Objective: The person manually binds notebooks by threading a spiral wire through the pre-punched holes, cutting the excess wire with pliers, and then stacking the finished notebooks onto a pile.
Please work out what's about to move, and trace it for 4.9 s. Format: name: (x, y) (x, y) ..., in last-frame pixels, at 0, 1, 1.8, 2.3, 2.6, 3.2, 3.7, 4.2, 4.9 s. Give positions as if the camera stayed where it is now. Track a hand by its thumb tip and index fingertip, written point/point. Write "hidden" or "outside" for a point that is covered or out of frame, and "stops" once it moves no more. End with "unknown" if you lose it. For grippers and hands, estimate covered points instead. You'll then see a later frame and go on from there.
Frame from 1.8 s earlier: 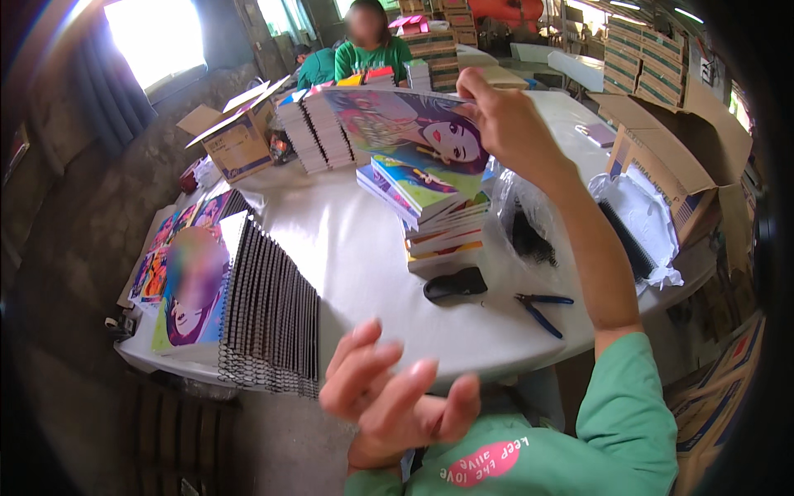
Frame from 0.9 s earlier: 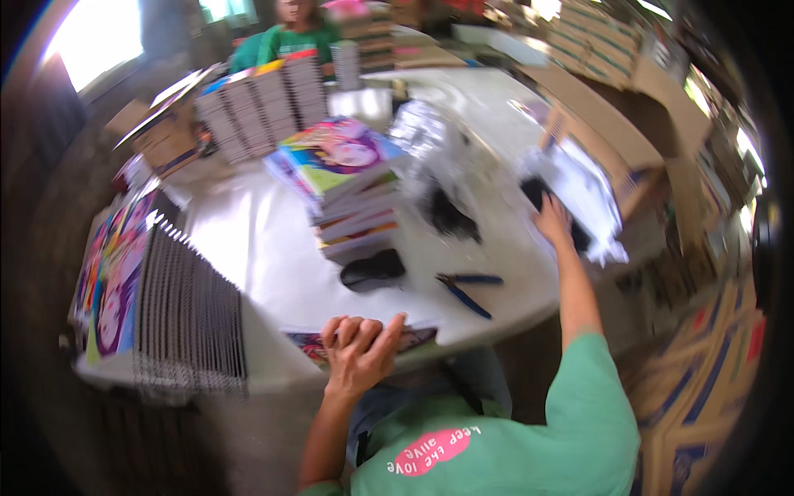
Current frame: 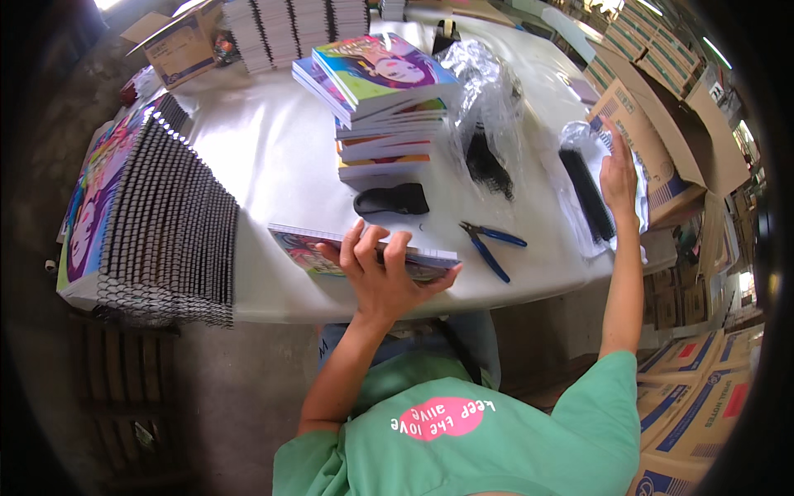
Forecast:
colorful girl-cover notebook: (360, 254) (352, 248) (351, 261) (352, 252) (351, 254) (389, 252) (382, 248) (389, 248) (341, 228)
black spiral wire: hidden (469, 245) (465, 300) (495, 286) (478, 283) (450, 245) (415, 233) (401, 234) (356, 206)
black rubber pad tool: (391, 200) (391, 200) (377, 205) (462, 256) (450, 229) (444, 220) (379, 184) (329, 215) (370, 213)
left hand: (449, 259)/(406, 234) (443, 257)/(422, 208) (413, 284)/(381, 261) (421, 269)/(380, 256) (426, 274)/(383, 239) (388, 253)/(332, 231) (381, 247)/(296, 211) (370, 245)/(295, 215) (314, 249)/(292, 231)
right hand: (611, 148)/(608, 114) (458, 247)/(446, 235) (399, 206)/(381, 186) (455, 235)/(442, 236) (438, 227)/(421, 224) (400, 213)/(384, 208) (381, 192)/(357, 184) (338, 215)/(319, 207) (487, 263)/(498, 231)

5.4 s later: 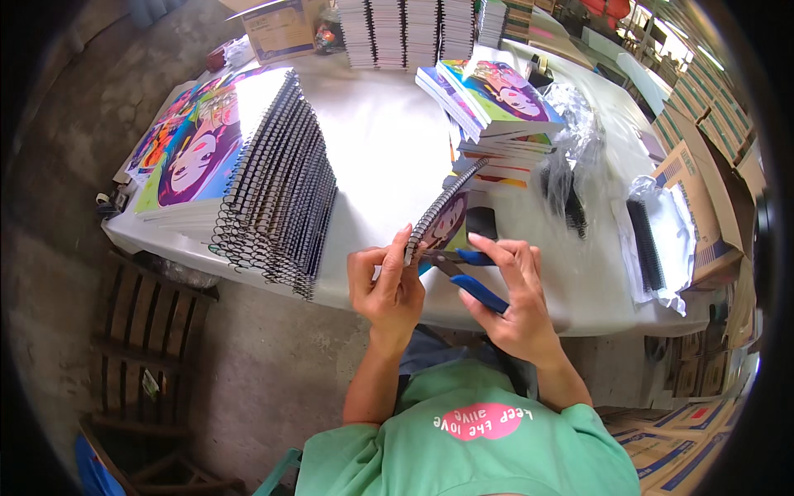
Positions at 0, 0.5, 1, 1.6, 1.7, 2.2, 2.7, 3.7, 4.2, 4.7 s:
colorful girl-cover notebook: (442, 223) (441, 219) (441, 223) (439, 221) (263, 104) (211, 146) (204, 140) stops
colorful girl-cover notebook: (500, 94) (500, 94) (500, 94) (500, 94) (500, 94) (500, 94) (500, 94) (436, 282) (438, 267) (443, 266)
black spiral wire: (439, 206) (437, 201) (439, 210) (447, 153) (388, 150) (276, 156) (248, 138) stops
blue-handled pliers: (464, 272) (454, 271) (462, 300) (557, 281) stops
left hand: (412, 245)/(404, 226) (402, 249)/(400, 225) (395, 251)/(388, 230) (255, 287)/(212, 251) (106, 189)/(87, 160) (132, 208)/(144, 188) (86, 344)/(83, 311) (496, 278)/(502, 267) (497, 264)/(501, 245) (532, 273)/(515, 253)
right hand: (466, 299)/(479, 240) (449, 299)/(466, 241) (472, 320)/(465, 283) (550, 168)/(545, 121) (438, 11)/outside (274, 70)/(274, 67) (489, 67)/(514, 57) (609, 237)/(612, 213) (642, 223)/(641, 223) (618, 239)/(610, 202)

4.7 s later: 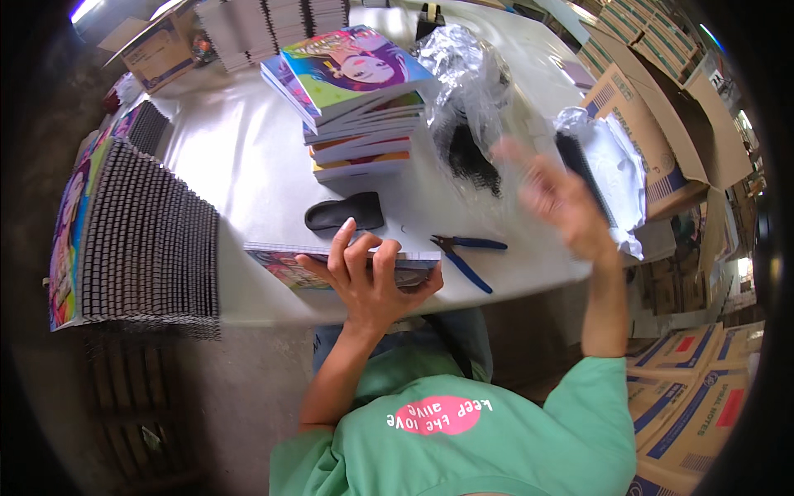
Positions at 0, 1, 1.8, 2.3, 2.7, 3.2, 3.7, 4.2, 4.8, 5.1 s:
colorful girl-cover notebook: (341, 265) (345, 271) (358, 264) (338, 262) (373, 268) (381, 260) (388, 264) (382, 258) (320, 235) (328, 228)
black spiral wire: hidden (488, 256) (484, 281) (475, 284) (464, 252) (448, 255) (413, 248) (394, 239) (316, 211) (327, 209)
black rubber pad tool: (344, 212) (344, 212) (509, 241) (422, 222) (397, 222) (431, 235) (349, 213) (335, 198) (314, 203) (314, 203)
blue-handled pliers: (464, 255) (464, 255) (464, 255) (464, 255) (464, 255) (464, 255) (464, 255) (464, 255) (458, 255) (329, 300)
left hand: (431, 260)/(398, 247) (422, 271)/(379, 249) (423, 278)/(387, 269) (419, 276)/(378, 252) (369, 268)/(314, 248) (375, 268)/(313, 247) (359, 258)/(292, 237) (347, 253)/(282, 232) (268, 257)/(254, 246) (286, 267)/(262, 252)
right hand: (536, 200)/(517, 157) (461, 258)/(442, 231) (448, 244)/(430, 237) (438, 237)/(420, 234) (409, 230)/(392, 220) (388, 212)/(366, 211) (365, 211)/(344, 206) (330, 216)/(310, 207) (464, 264)/(477, 227) (366, 300)/(353, 258)

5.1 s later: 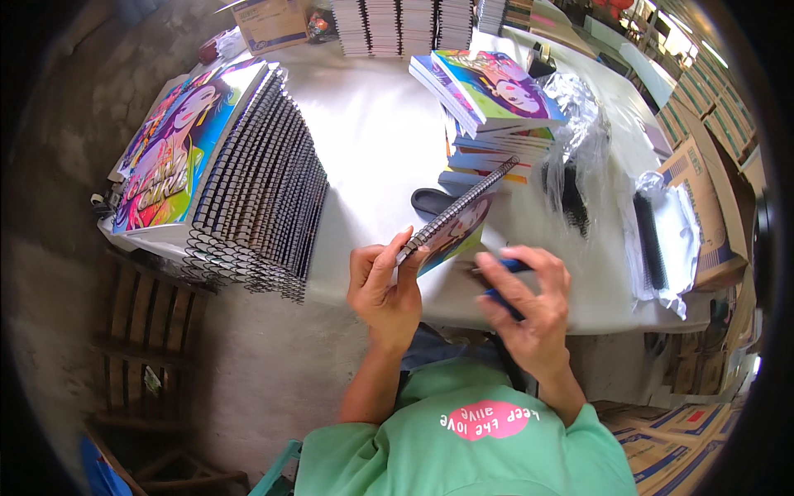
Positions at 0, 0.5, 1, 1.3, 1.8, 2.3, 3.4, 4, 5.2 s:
colorful girl-cover notebook: (455, 226) (461, 226) (455, 239) (497, 256) outside (177, 179) (190, 136) stops
colorful girl-cover notebook: (499, 87) (499, 87) (499, 87) (499, 87) (499, 87) (499, 87) (499, 87) (519, 48) (447, 264)
black spiral wire: (455, 208) (459, 209) (450, 205) (523, 232) (143, 22) (243, 172) (225, 137) stops
blue-handled pliers: (499, 280) (470, 304) (544, 278) (568, 278) stops
left hand: (418, 250)/(403, 229) (415, 261)/(412, 243) (370, 264)/(355, 243) (378, 323)/(359, 295) (54, 250)/(47, 232) (111, 260)/(120, 203) (126, 435)/(100, 414) (592, 266)/(572, 181) (488, 260)/(490, 233)
right hand: (487, 297)/(492, 255) (451, 318)/(445, 280) (530, 289)/(541, 258) (554, 235)/(554, 196) unknown

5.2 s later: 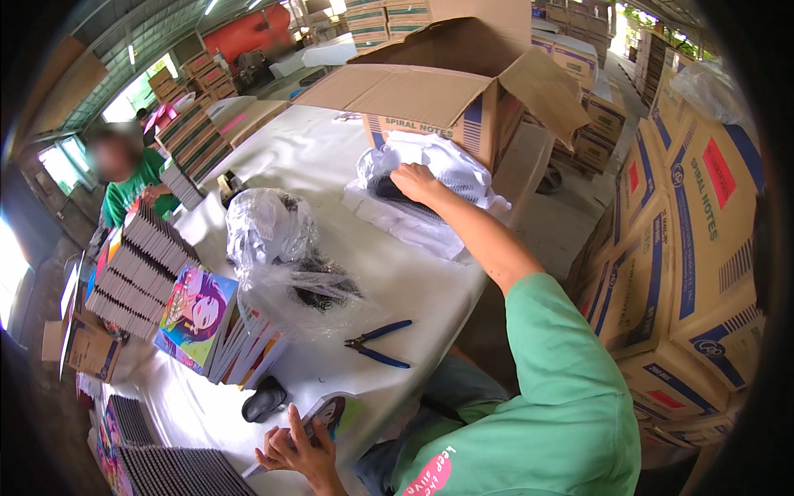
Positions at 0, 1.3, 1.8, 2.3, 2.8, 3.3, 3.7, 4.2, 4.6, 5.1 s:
colorful girl-cover notebook: (310, 434) (297, 442) (298, 441) (298, 446) (295, 445) (302, 454) (304, 448) (299, 444) (290, 455) (302, 437)
black spiral wire: hidden (349, 387) (348, 382) (345, 378) (346, 375) (375, 393) (385, 404) (360, 418) (356, 411) (333, 400)
black rubber pad tool: (263, 401) (263, 401) (263, 401) (263, 401) (263, 401) (263, 401) (268, 405) (341, 418) (309, 431) (269, 403)
left hand: (310, 420)/(288, 411) (325, 415)/(305, 403) (348, 395)/(315, 403) (348, 392)/(320, 403) (345, 389)/(315, 398) (353, 422)/(327, 421) (351, 427)/(328, 430) (348, 423)/(326, 433) (348, 422)/(288, 426) (319, 426)/(277, 441)
right hand: (403, 180)/(396, 178) (360, 385)/(333, 392) (355, 388)/(331, 389) (356, 380)/(332, 383) (354, 388)/(338, 380) (321, 393)/(303, 395) (282, 385)/(262, 385) (339, 393)/(332, 394) (329, 392)/(313, 397) (303, 394)/(288, 399)

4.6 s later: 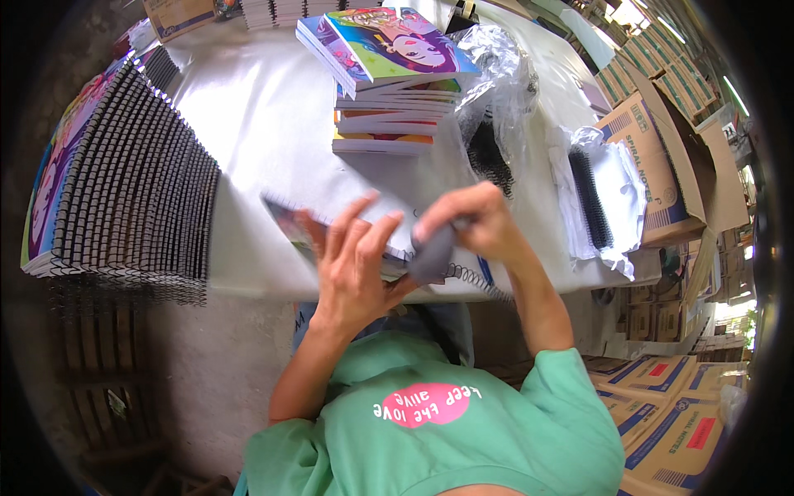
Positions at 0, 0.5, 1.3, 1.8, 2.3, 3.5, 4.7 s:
colorful girl-cover notebook: (341, 246) (392, 244) (394, 247) (392, 241) (352, 199) (335, 212) (73, 155)
black spiral wire: (471, 278) (468, 247) (402, 230) (411, 227) (356, 179) (335, 157) (128, 156)
black rubber pad tool: (434, 252) (458, 186) (347, 163) (350, 169) (345, 177) hidden hidden
blue-handled pliers: (485, 269) (485, 269) (485, 269) (485, 269) (479, 248) (461, 262) (472, 274)
left hand: (428, 275)/(393, 220) (404, 250)/(345, 219) (379, 238)/(300, 194) (320, 202)/(300, 207) (309, 226)/(291, 205) (242, 231)/(228, 206) (20, 246)/(29, 222)
right hand: (450, 233)/(440, 222) (424, 207)/(411, 196) (383, 186)/(367, 171) (389, 188)/(378, 160) (477, 264)/(498, 237) (456, 273)/(461, 237) (111, 57)/(137, 34)

